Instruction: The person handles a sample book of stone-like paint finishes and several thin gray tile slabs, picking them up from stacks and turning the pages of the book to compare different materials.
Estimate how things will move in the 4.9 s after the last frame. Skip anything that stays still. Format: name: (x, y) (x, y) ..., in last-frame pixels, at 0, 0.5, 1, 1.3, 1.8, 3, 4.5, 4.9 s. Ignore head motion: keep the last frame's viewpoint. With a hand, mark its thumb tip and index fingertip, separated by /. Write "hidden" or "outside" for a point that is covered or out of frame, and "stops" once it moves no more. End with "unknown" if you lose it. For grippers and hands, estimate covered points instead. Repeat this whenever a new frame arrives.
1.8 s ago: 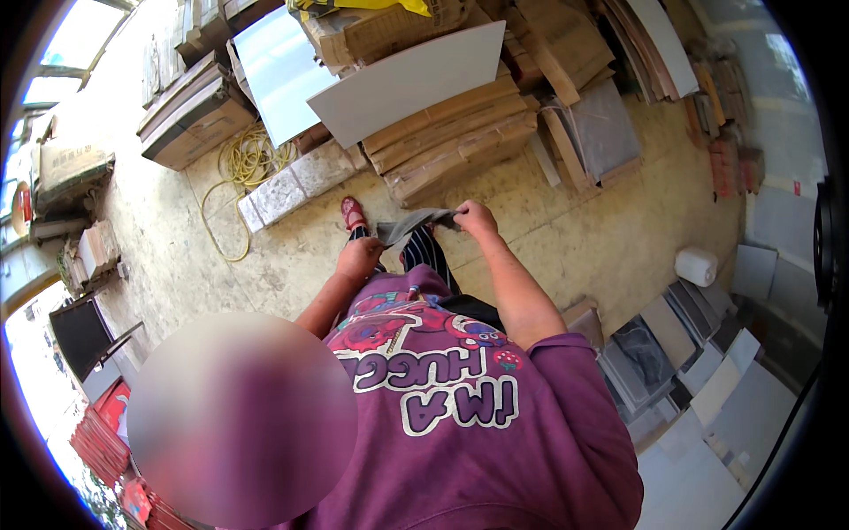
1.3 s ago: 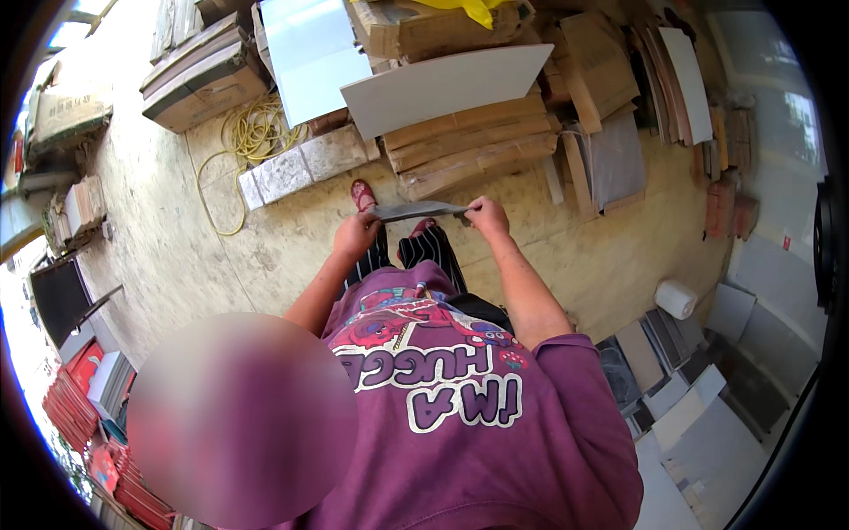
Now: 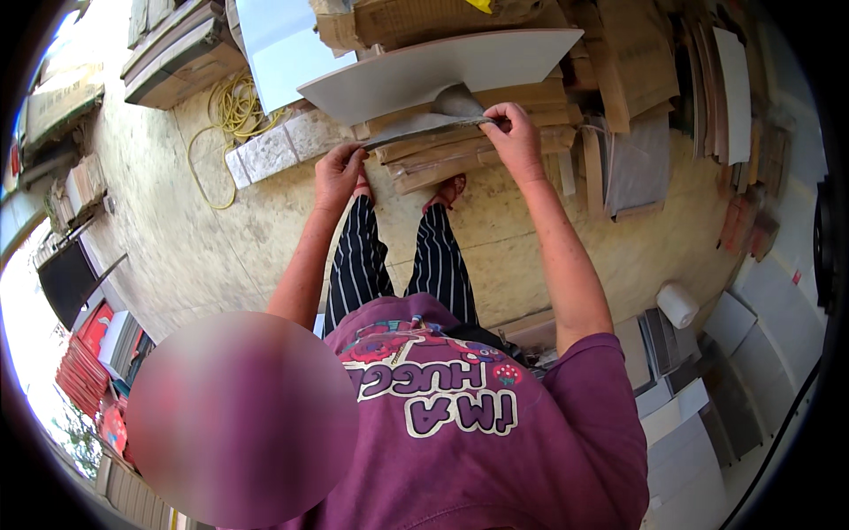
gray-brown cleaning cloth: (435, 118) (468, 69) (545, 43) (536, 84) (426, 155) (435, 140) (420, 118) (412, 210)
left hand: (360, 151)/(362, 145) (403, 69)/(403, 66) (493, 30)/(493, 25) (487, 81)/(484, 79) (362, 189)/(359, 186) (375, 149)/(373, 146) (362, 155)/(362, 151) (363, 232)/(361, 230)
right hand: (485, 123)/(491, 117) (529, 52)/(536, 49) (626, 35)/(630, 33) (583, 94)/(589, 93) (441, 205)/(444, 202) (448, 196)/(452, 193) (463, 157)/(467, 153) (439, 250)/(442, 245)

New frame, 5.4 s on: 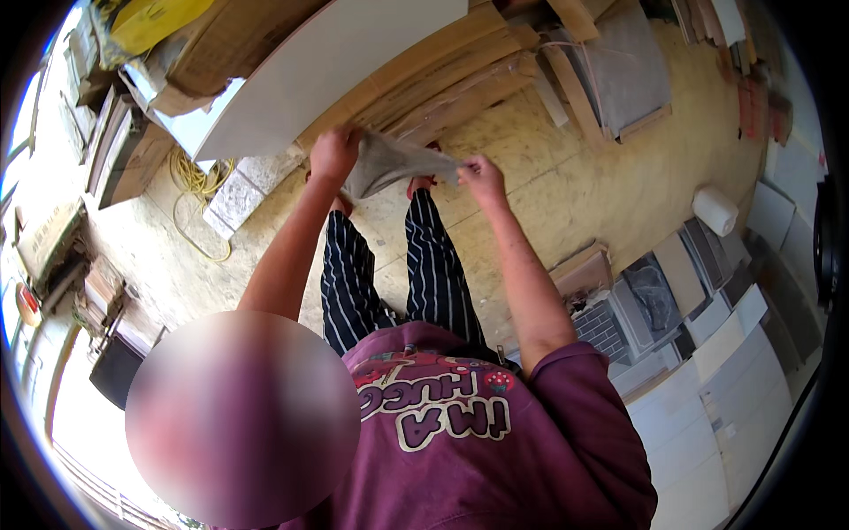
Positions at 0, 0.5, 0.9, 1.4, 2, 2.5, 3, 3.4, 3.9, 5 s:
gray-brown cleaning cloth: (393, 162) (535, 52) (401, 121) (348, 189) (250, 131) (299, 185) (360, 179) (421, 33) (325, 203) (476, 270)
left hand: (359, 133)/(358, 131) (464, 43)/(462, 40) (343, 148)/(343, 146) (309, 232)/(309, 229) (215, 176)/(215, 167) (291, 221)/(294, 218) (376, 220)/(377, 207) (353, 237)/(352, 223) (348, 234)/(326, 204) (443, 277)/(453, 264)
right hand: (460, 170)/(464, 165) (545, 123)/(551, 120) (419, 192)/(421, 188) (407, 224)/(409, 216) (309, 101)/(312, 92) (352, 183)/(357, 177) (389, 178)/(391, 182) (401, 49)/(404, 49) (336, 199)/(341, 192) (502, 272)/(495, 260)

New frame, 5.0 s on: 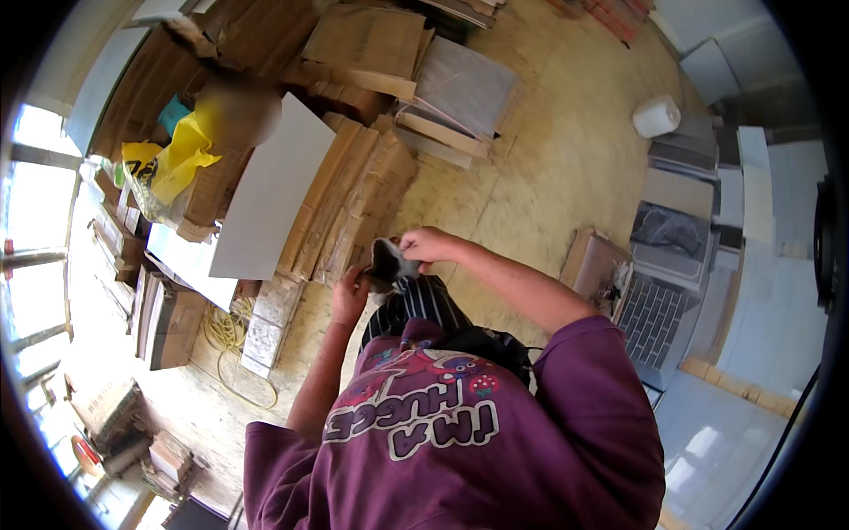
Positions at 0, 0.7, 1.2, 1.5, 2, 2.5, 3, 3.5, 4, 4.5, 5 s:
gray-brown cleaning cloth: (389, 264) (514, 273) (566, 220) (582, 188) (596, 125) (618, 80) (603, 40) (583, 0) outside outside outside
left hand: (366, 278)/(369, 267) (475, 277)/(476, 269) (529, 225)/(529, 220) (558, 181)/(556, 179) (575, 121)/(573, 121) (599, 84)/(595, 84) (589, 50)/(587, 51) (571, 10)/(568, 11) outside outside outside
right hand: (407, 254)/(402, 253) (552, 285)/(549, 280) (598, 240)/(598, 239) (614, 204)/(613, 204) (629, 145)/(628, 147) (637, 85)/(636, 85) (621, 38)/(620, 37) outside outside outside outside

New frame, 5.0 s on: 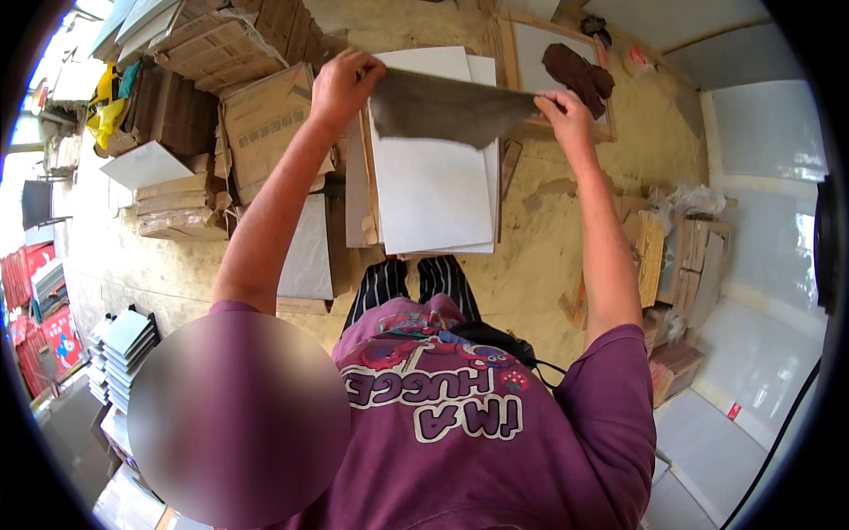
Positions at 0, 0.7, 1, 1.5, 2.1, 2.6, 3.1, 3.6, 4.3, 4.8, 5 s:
gray-brown cleaning cloth: (446, 109) (419, 132) (426, 221) (445, 265) (440, 71) (428, 104) (431, 229) (449, 273) (442, 57) (429, 155) (430, 217)
left hand: (379, 71)/(377, 68) (380, 187)/(380, 190) (392, 280)/(390, 284) (383, 295)/(383, 296) (364, 64)/(363, 60) (385, 151)/(383, 154) (396, 285)/(393, 288) (388, 296)/(387, 296) (368, 79)/(365, 77) (391, 212)/(389, 214) (394, 275)/(389, 277)
right hand: (538, 101)/(540, 97) (474, 181)/(473, 180) (483, 270)/(482, 269) (508, 287)/(506, 289) (512, 78)/(513, 76) (481, 150)/(480, 150) (486, 276)/(485, 275) (504, 294)/(501, 296) (499, 87)/(500, 84) (480, 209)/(481, 209) (483, 269)/(483, 268)

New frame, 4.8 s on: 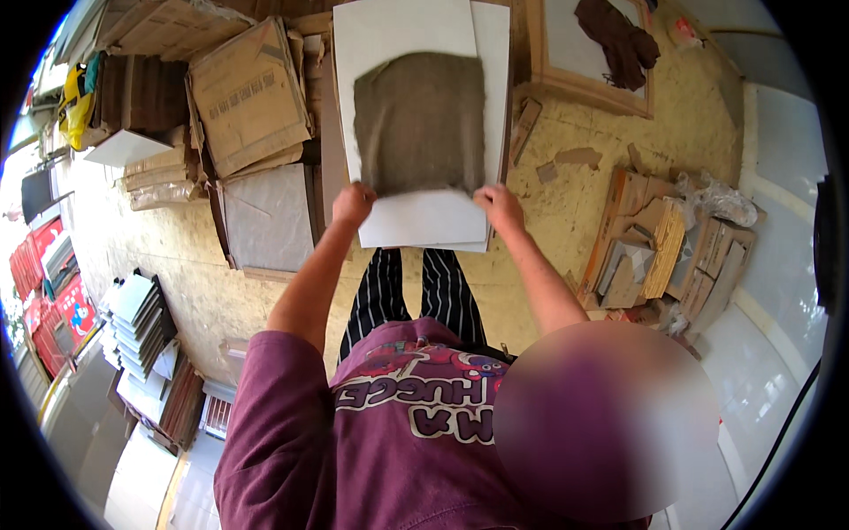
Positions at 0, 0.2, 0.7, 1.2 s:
gray-brown cleaning cloth: (419, 126) (419, 197) (416, 262) (411, 170)
left hand: (372, 193)/(369, 195) (376, 261)/(371, 261) (361, 317)/(362, 317) (304, 112)/(305, 110)
right hand: (477, 199)/(478, 198) (474, 265)/(476, 263) (481, 318)/(479, 315) (523, 140)/(525, 135)

